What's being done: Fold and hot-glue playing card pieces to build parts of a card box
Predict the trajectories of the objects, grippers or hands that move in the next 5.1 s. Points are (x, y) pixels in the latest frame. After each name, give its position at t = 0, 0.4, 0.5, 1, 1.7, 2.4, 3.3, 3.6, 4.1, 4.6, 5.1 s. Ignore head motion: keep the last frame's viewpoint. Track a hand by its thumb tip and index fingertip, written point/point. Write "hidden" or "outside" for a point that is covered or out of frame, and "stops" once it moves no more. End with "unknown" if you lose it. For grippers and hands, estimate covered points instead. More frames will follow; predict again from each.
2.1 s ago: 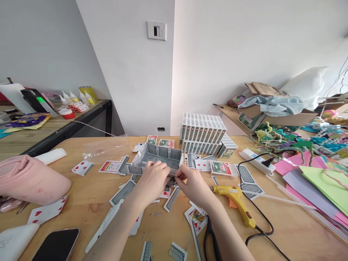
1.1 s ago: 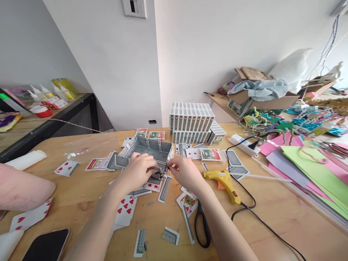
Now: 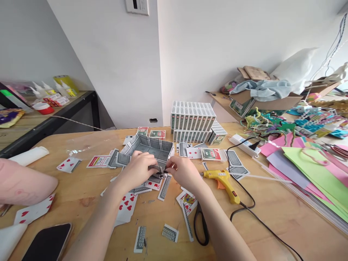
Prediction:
small grey-backed card piece: (170, 233) (170, 233) (170, 233) (168, 230) (165, 227) (174, 197) (166, 167) (170, 169) (157, 219) (156, 215) (154, 215)
left hand: (156, 168)/(154, 173) (157, 168)/(154, 173) (157, 168)/(154, 173) (157, 169)/(154, 174) (163, 170)/(156, 174) (165, 173)/(157, 174) (167, 172)/(157, 173) (164, 174)/(157, 173) (163, 172)/(158, 173) (163, 172)/(158, 173) (150, 168)/(155, 173)
right hand: (170, 169)/(167, 171) (172, 206)/(170, 197) (169, 225)/(167, 207) (171, 227)/(164, 226) (171, 234)/(162, 224) (177, 196)/(175, 198) (173, 173)/(169, 177) (175, 176)/(173, 181) (168, 221)/(165, 232) (168, 220)/(166, 224) (179, 209)/(175, 211)

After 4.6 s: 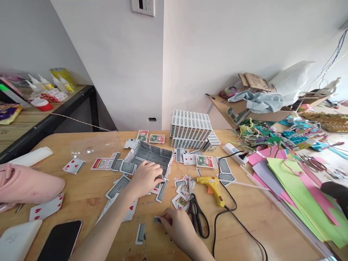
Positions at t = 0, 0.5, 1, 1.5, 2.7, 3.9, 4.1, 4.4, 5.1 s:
open playing-card box: (151, 157) (149, 158) (145, 152) stops
cut face card: hidden hidden hidden hidden (132, 183) (145, 195) (144, 203) (141, 200) (145, 201)
left hand: (163, 179)/(158, 180) (152, 175)/(156, 181) (149, 200)/(154, 208) (143, 203)/(151, 204) (131, 183)/(134, 177) (143, 195)/(147, 189) (142, 199)/(145, 195) (141, 199)/(142, 195) (144, 199)/(146, 193)
right hand: (165, 219)/(162, 222) (174, 210)/(171, 212) (162, 204)/(156, 198) (167, 192)/(163, 194) (186, 186)/(183, 181) (184, 189)/(179, 185) (186, 185)/(181, 181) (186, 185)/(180, 183) (176, 181)/(174, 183)

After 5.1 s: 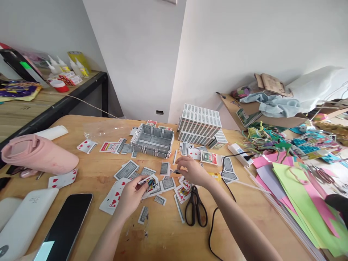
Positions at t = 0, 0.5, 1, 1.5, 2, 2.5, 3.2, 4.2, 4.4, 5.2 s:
cut face card: (150, 185) (162, 184) (165, 188) (161, 197) (154, 190) (153, 184) (156, 181) (162, 189) (161, 188) (164, 189)
narrow card strip: (178, 172) (166, 176) (163, 182) (161, 190) (160, 184) hidden hidden hidden hidden hidden
red hearts card piece: (165, 169) (165, 169) (165, 169) (165, 169) (161, 169) (170, 174) (169, 181) (174, 180) (173, 180) (171, 175)
left hand: (150, 182)/(151, 178) (159, 179)/(163, 176) (166, 184)/(166, 178) (165, 193)/(164, 188) (154, 185)/(154, 182) (158, 181)/(159, 175) (159, 177)/(158, 175) (158, 186)/(169, 178) (158, 177)/(168, 176) (169, 176)/(170, 178)
right hand: (181, 171)/(179, 172) (171, 181)/(169, 177) (171, 182)/(172, 179) (173, 185)/(172, 187) (166, 170)/(164, 171) (177, 174)/(175, 176) (175, 184)/(172, 183) (175, 176)/(173, 169) (176, 175)/(173, 167) (179, 173)/(177, 166)

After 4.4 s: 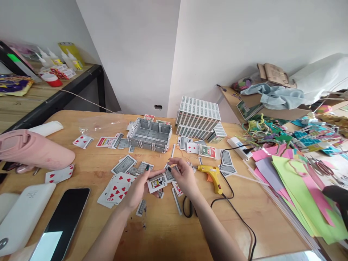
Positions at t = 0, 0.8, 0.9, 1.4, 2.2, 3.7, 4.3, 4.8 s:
cut face card: (157, 183) (160, 183) (162, 183) (162, 187) (166, 185) (165, 186) (163, 180) (161, 178)
red hearts card piece: (170, 175) (168, 170) (168, 170) (167, 174) (164, 175) (165, 169) (162, 164) (161, 168)
yellow hot glue gun: (213, 174) (213, 174) (213, 174) (213, 174) (213, 174) (213, 174) (212, 172) (219, 168)
left hand: (154, 172)/(165, 170) (165, 170)/(167, 172) (166, 171)/(168, 173) (169, 174)/(173, 176) (165, 181)/(166, 187) (162, 176)/(159, 186) (160, 173)/(159, 181) (160, 167)/(165, 166)
right hand: (173, 170)/(170, 161) (176, 167)/(174, 160) (176, 169)/(172, 162) (168, 182)/(161, 175) (172, 174)/(172, 183) (175, 168)/(175, 174) (207, 179)/(217, 178) (209, 177)/(216, 180)

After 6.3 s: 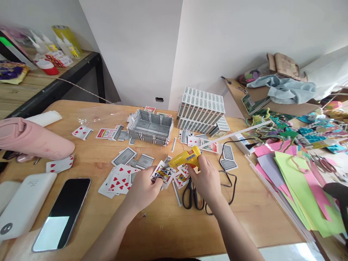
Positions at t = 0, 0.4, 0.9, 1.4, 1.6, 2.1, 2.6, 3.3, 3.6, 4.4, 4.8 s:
cut face card: (164, 174) (165, 174) (165, 173) (164, 174) (161, 175) (157, 175) (154, 177) (156, 177) (156, 177) (160, 178) (160, 178)
yellow hot glue gun: (188, 157) (190, 157) (192, 156) (206, 156) (218, 165) (208, 164) (217, 169) stops
narrow card strip: (174, 144) (174, 144) (174, 144) (174, 144) (174, 144) (174, 144) (174, 144) (176, 149) (176, 149) (160, 168) (160, 169)
left hand: (158, 179)/(161, 182) (158, 177)/(160, 181) (158, 175)/(163, 176) (158, 174)/(164, 169) (155, 173)/(160, 168) (151, 173)/(155, 167) (149, 176)/(152, 170) (150, 176)/(154, 170) (150, 175)/(154, 168) (153, 173)/(157, 169) (152, 175)/(157, 170)
right hand: (192, 165)/(195, 167) (197, 165)/(197, 166) (199, 165)/(199, 166) (205, 164)/(210, 164) (214, 170)/(221, 169) (200, 165)/(203, 159) (191, 148)/(187, 146) (178, 153)/(177, 146) (178, 151)/(180, 151) (172, 175)/(175, 178) (170, 174)/(174, 176)

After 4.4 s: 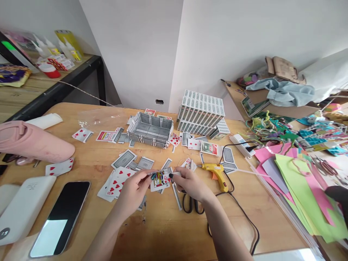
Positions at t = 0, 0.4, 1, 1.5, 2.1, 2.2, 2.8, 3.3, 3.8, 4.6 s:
cut face card: (160, 181) (160, 182) (161, 183) (161, 186) (160, 189) (160, 189) (161, 189) (161, 190) (163, 189) (154, 180)
narrow card strip: (160, 172) (160, 172) (161, 173) (161, 178) (165, 177) (165, 177) (164, 178) (163, 181) (164, 180) (159, 169)
left hand: (153, 177)/(157, 172) (152, 178)/(157, 174) (155, 179)/(159, 171) (153, 180)/(160, 177) (160, 180)/(163, 177) (160, 180)/(163, 177) (163, 181)/(165, 176) (163, 182)/(165, 186) (160, 184)/(163, 188) (153, 176)/(154, 173)
right hand: (172, 179)/(175, 182) (171, 177)/(174, 180) (172, 178)/(176, 181) (172, 177)/(176, 181) (173, 179)/(172, 185) (173, 179)/(172, 186) (172, 180)/(171, 187) (172, 181)/(168, 188) (172, 181)/(168, 187) (191, 145)/(188, 143)

